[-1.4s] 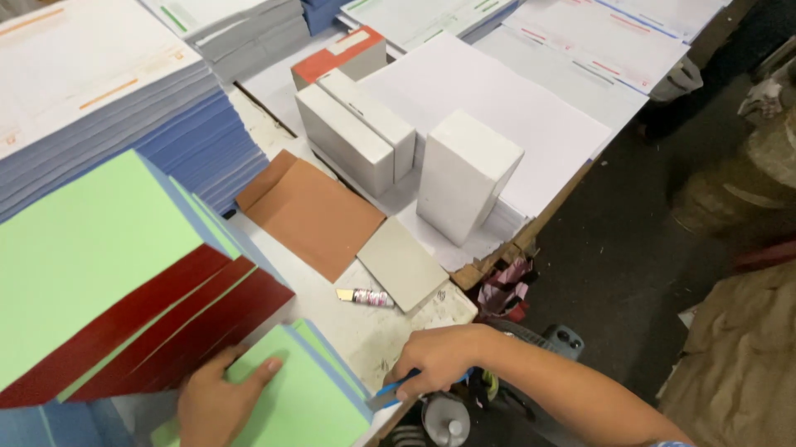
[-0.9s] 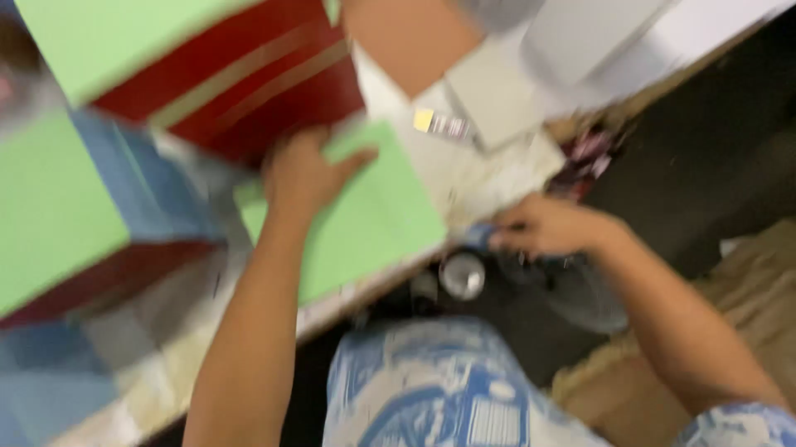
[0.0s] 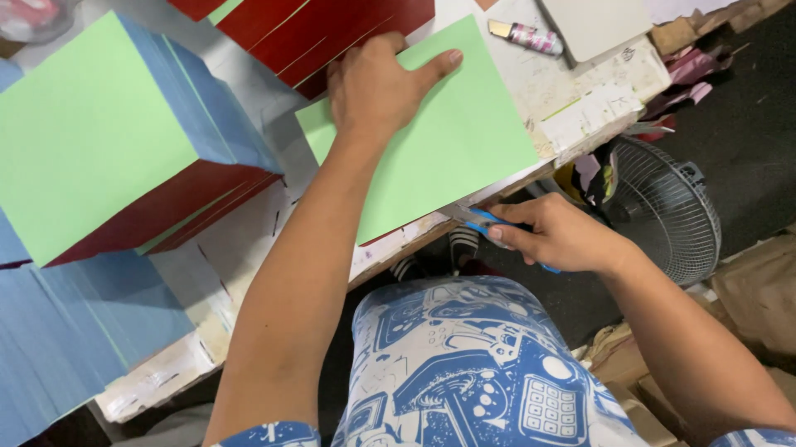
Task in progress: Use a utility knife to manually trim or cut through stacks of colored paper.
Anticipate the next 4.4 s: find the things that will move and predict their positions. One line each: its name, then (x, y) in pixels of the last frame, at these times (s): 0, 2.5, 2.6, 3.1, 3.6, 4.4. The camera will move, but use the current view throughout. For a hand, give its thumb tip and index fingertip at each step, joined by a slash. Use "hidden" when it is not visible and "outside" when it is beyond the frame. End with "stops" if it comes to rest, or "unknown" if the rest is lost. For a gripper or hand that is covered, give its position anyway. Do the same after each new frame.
blue utility knife: (495, 227) (611, 76) (611, 76) (611, 76) (611, 76) (566, 73)
green-covered paper stack: (420, 134) (468, 172) (477, 150) (61, 60) (64, 99) (64, 99)
green-covered paper stack: hidden (416, 95) (416, 95) (416, 95) (416, 95) (442, 96)
left hand: (459, 63)/(411, 60) (432, 265)/(406, 219) (409, 275)/(388, 232) outside (313, 258)/(295, 222) (435, 113)/(408, 80)
right hand: (492, 236)/(481, 218) (570, 168)/(561, 144) (582, 166)/(576, 127) (154, 57)/(201, 75) (302, 103)/(319, 97) (578, 84)/(589, 43)

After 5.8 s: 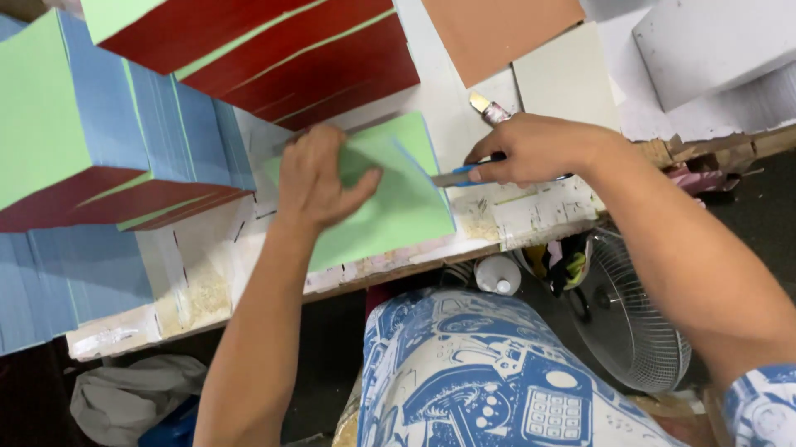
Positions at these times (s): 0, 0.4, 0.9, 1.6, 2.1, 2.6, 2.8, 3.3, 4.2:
blue utility knife: (488, 173) (505, 232) (476, 265) (372, 287) (359, 308) (515, 251) (523, 225) (508, 157) (490, 149)
green-covered paper stack: (367, 192) (364, 195) (355, 188) (350, 191) (347, 199) (347, 203) (351, 207) (362, 176) (384, 158)
left hand: (374, 177)/(345, 143) (391, 162)/(356, 124) (395, 159)/(349, 124) (395, 157)/(348, 122) (394, 158)/(358, 111) (393, 165)/(346, 145) (394, 170)/(346, 150) (397, 168)/(347, 150) (394, 173)/(346, 156)
right hand: (472, 181)/(471, 166) (496, 245)/(493, 233) (455, 268)/(456, 260) (357, 301)/(371, 297) (351, 317)/(359, 308) (518, 247)/(500, 234) (524, 223)/(510, 217) (503, 147)/(496, 140) (494, 137)/(482, 122)

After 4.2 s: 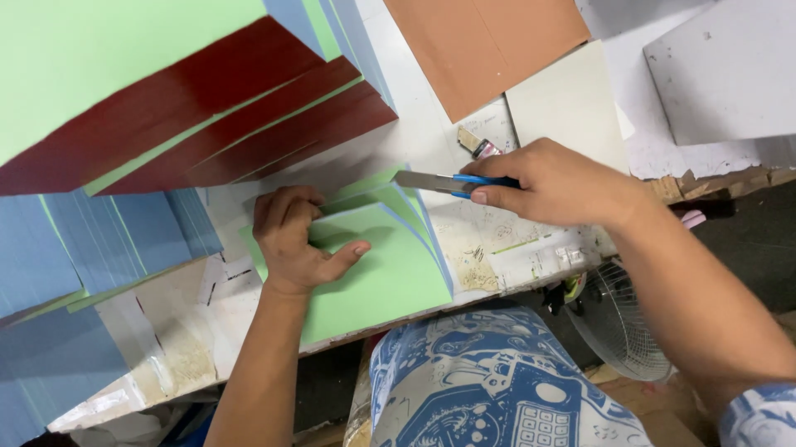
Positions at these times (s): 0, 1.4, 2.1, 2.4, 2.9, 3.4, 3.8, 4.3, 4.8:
blue utility knife: (473, 187) (368, 348) (473, 337) (531, 231) (489, 265) (488, 305) (429, 327) (366, 343) (343, 359)
green-covered paper stack: (354, 258) (349, 247) (348, 253) (354, 262) (361, 257) (353, 251) (354, 245) stops
left hand: (370, 242)/(318, 224) (380, 219)/(328, 186) (384, 224)/(327, 207) (384, 233)/(328, 211) (373, 226)/(333, 202) (381, 220)/(335, 193) (384, 214)/(335, 185) (384, 210)/(334, 182) (381, 210)/(331, 190)
right hand: (475, 200)/(462, 176) (372, 368)/(367, 335) (475, 351)/(452, 315) (529, 239)/(516, 207) (493, 279)/(480, 259) (489, 317)/(483, 291) (428, 340)/(424, 310) (368, 361)/(365, 335) (347, 372)/(340, 346)

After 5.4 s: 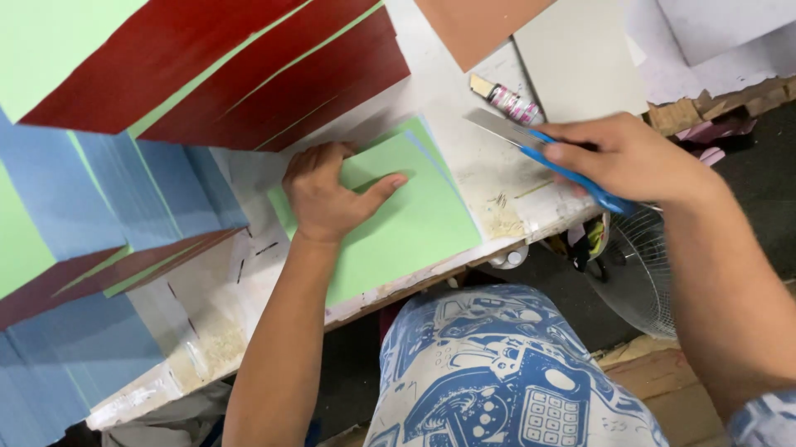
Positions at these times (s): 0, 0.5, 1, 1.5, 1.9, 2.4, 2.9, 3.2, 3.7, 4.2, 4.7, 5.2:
blue utility knife: (545, 150) (501, 124) (499, 127) (505, 125) (515, 116) (495, 155) (522, 236) (480, 270) (389, 303) (372, 307) (474, 311) (542, 144)
left hand: (408, 179)/(354, 162) (405, 181)/(353, 163) (403, 183)/(353, 165) (404, 184)/(353, 168) (405, 184)/(355, 166) (399, 187)/(357, 150) (404, 168)/(359, 144) (406, 166)/(358, 144) (407, 164)/(358, 137) (410, 162)/(363, 139) (411, 168)/(363, 148) (412, 177)/(363, 157)
right hand: (550, 160)/(535, 146) (498, 130)/(490, 110) (497, 132)/(491, 112) (501, 132)/(498, 111) (515, 125)/(506, 100) (493, 163)/(477, 146) (527, 252)/(517, 236) (485, 281)/(476, 255) (392, 316)/(391, 295) (374, 319)/(378, 305) (484, 318)/(458, 296) (548, 157)/(534, 140)

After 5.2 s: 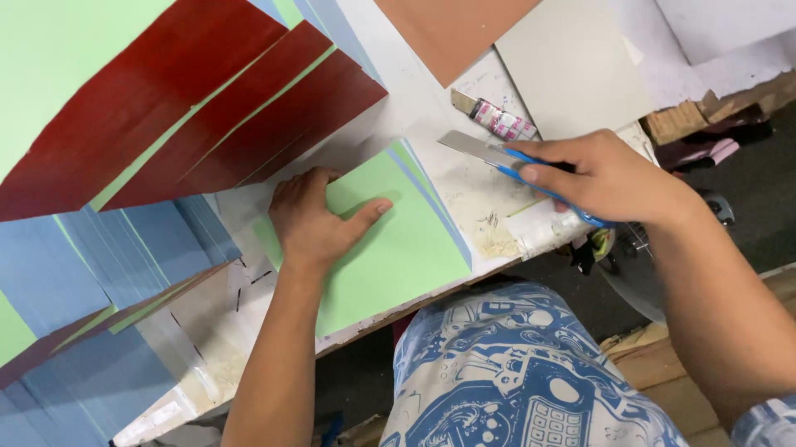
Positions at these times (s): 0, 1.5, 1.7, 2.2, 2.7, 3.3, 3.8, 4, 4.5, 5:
blue utility knife: (517, 166) (497, 271) (458, 288) (385, 319) (365, 330) (497, 311) (510, 169) (494, 153) (481, 132) (470, 138)
green-covered paper stack: (366, 238) (368, 223) (368, 222) (367, 220) (366, 223) (371, 227) stops
left hand: (388, 206)/(339, 189) (394, 183)/(349, 164) (395, 185)/(348, 166) (391, 185)/(345, 165) (390, 183)/(344, 161) (395, 186)/(349, 177) (394, 195)/(348, 176) (392, 197)/(347, 176) stops
right hand: (523, 181)/(511, 161) (500, 286)/(495, 261) (464, 302)/(460, 275) (389, 334)/(389, 308) (367, 339)/(364, 313) (498, 319)/(476, 293) (519, 184)/(507, 154) (499, 165)/(490, 139) (487, 147)/(481, 120) (480, 154)/(469, 134)

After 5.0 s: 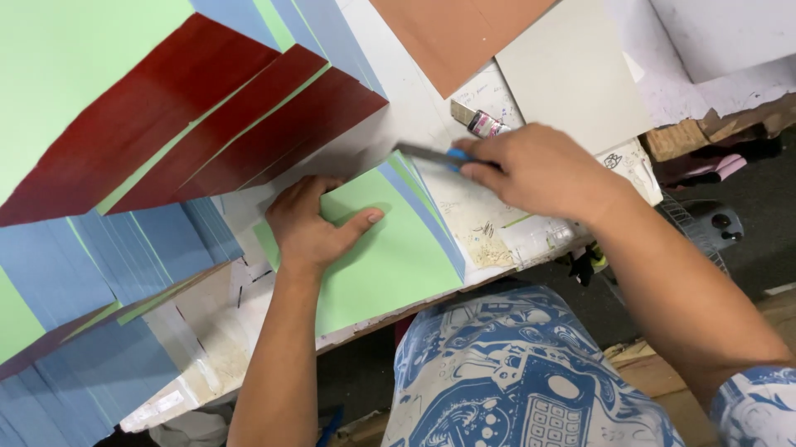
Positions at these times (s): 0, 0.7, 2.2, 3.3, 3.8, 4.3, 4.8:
blue utility knife: (460, 159) (460, 186) (410, 309) (366, 318) (402, 346) (538, 248) (498, 182)
green-covered paper stack: (363, 246) (365, 247) (365, 229) (370, 223) (373, 229) (378, 230) (381, 240)
left hand: (382, 216)/(341, 191) (373, 217)/(340, 179) (388, 190)/(349, 171) (397, 188)/(356, 172) (399, 204)/(367, 174) (389, 227)/(361, 164) (391, 238)/(359, 178)
right hand: (469, 176)/(460, 154) (464, 199)/(450, 177) (414, 320)/(418, 303) (372, 333)/(382, 320) (408, 359)/(410, 339) (547, 260)/(538, 242) (501, 205)/(505, 173)

